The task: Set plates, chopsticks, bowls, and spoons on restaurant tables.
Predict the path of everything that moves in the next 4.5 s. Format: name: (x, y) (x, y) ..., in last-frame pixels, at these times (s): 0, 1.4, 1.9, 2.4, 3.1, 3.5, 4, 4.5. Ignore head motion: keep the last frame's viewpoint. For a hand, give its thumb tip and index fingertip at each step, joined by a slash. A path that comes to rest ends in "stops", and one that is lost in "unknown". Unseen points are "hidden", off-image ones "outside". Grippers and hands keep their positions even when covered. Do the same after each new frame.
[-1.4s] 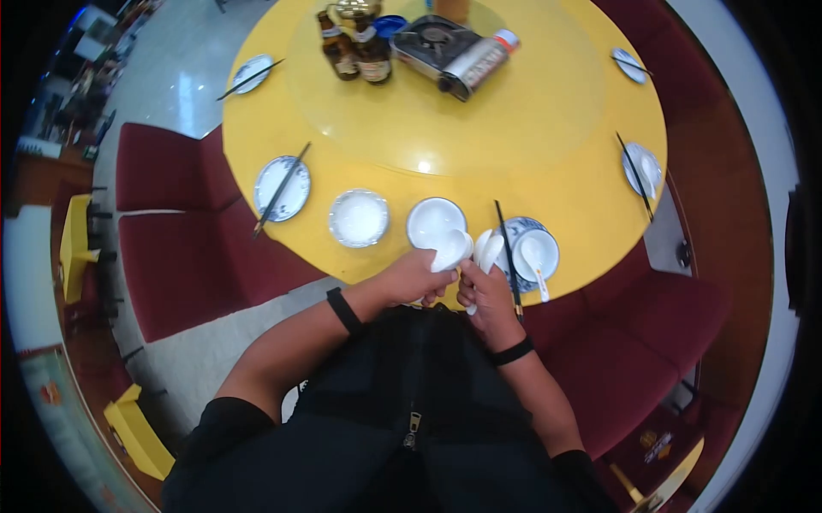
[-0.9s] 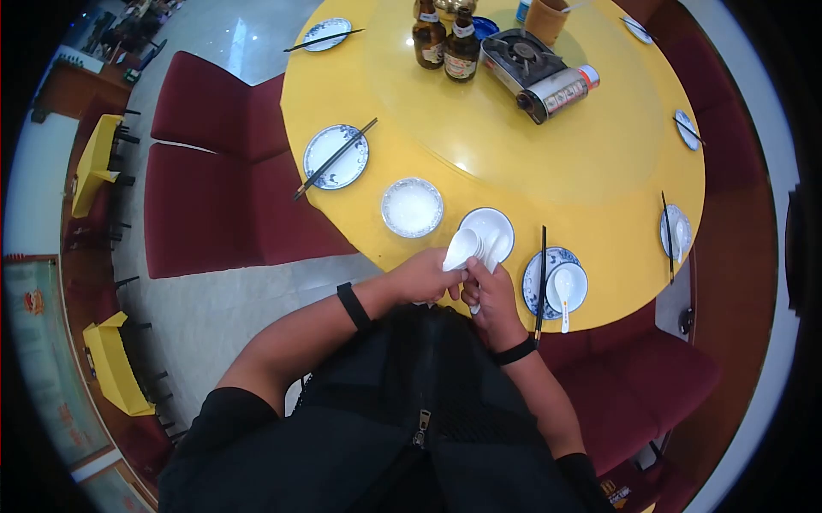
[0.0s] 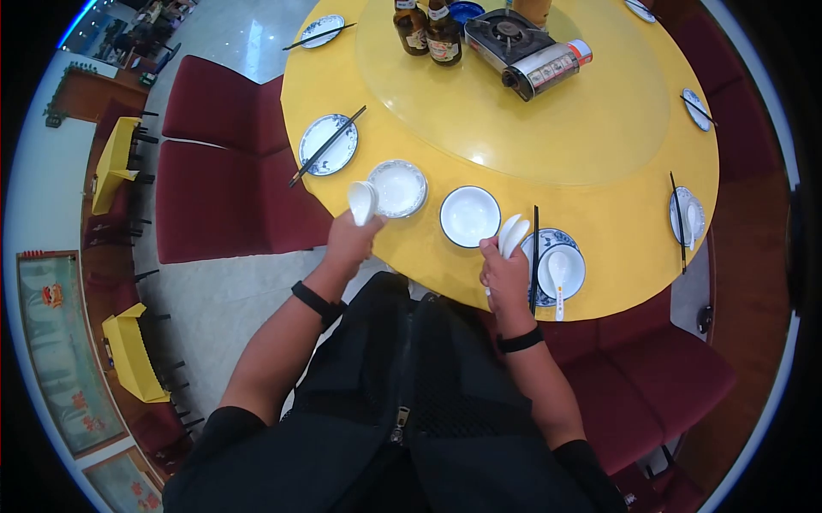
bunch of white ceramic spoons: (511, 237) (393, 232) (371, 213) (372, 218) (371, 219) (370, 220) (367, 228) (371, 220)
white ceramic spoon: (361, 203) (287, 123) (263, 59) (286, 37) (293, 34) (295, 33) (287, 35) (283, 111)
white ceramic spoon: (366, 204) (284, 119) (263, 59) (285, 38) (293, 35) (296, 34) (287, 36) (285, 110)
small white bowl with patterned rim: (397, 187) (309, 123) (289, 51) (311, 32) (318, 30) (320, 31) (313, 35) (312, 123)
small white bowl with patterned rim: hidden (284, 118) (268, 50) (294, 30) (303, 27) stops
pair of black chopsticks: (320, 36) (320, 36) (320, 36) (320, 36) (327, 11) (314, 24) stops
left hand: (381, 211)/(372, 216) (291, 124)/(293, 121) (279, 60)/(278, 62) (300, 40)/(299, 43) (309, 38)/(306, 41) (308, 38)/(303, 42) (300, 36)/(297, 38) (296, 120)/(295, 118)
right hand: (490, 238)/(494, 242) (372, 232)/(376, 237) (360, 217)/(369, 218) stops

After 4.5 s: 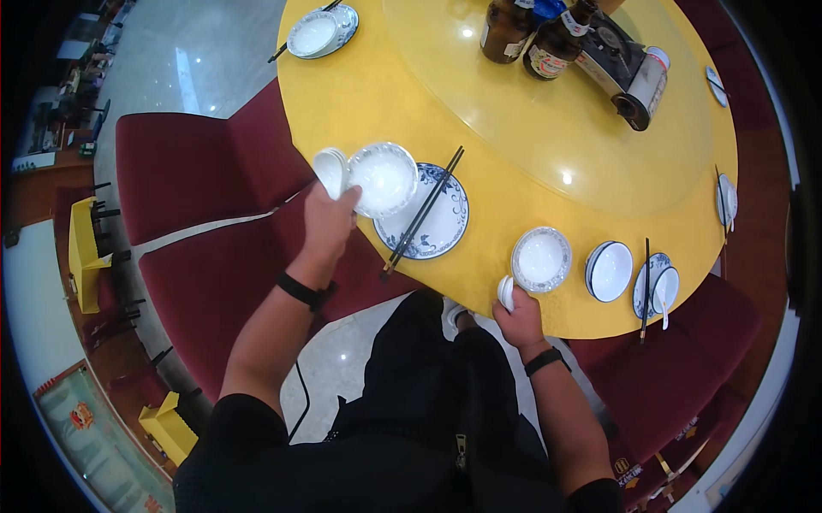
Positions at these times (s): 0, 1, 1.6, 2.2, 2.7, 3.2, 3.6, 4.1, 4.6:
white ceramic spoon: (330, 173) (362, 202) (404, 203) stops
white ceramic spoon: (335, 172) (364, 203) (397, 205) (374, 189) (351, 181) (389, 208) (373, 195) (278, 48) (301, 40)
small white bowl with patterned rim: (380, 180) (403, 195) stops
left hand: (361, 185)/(356, 181) (376, 212)/(365, 207) (395, 221)/(376, 209) (377, 205)/(356, 196) (372, 211)/(350, 201) (391, 228)/(373, 216) (372, 215)/(362, 204) (290, 59)/(276, 61) (303, 49)/(286, 48)

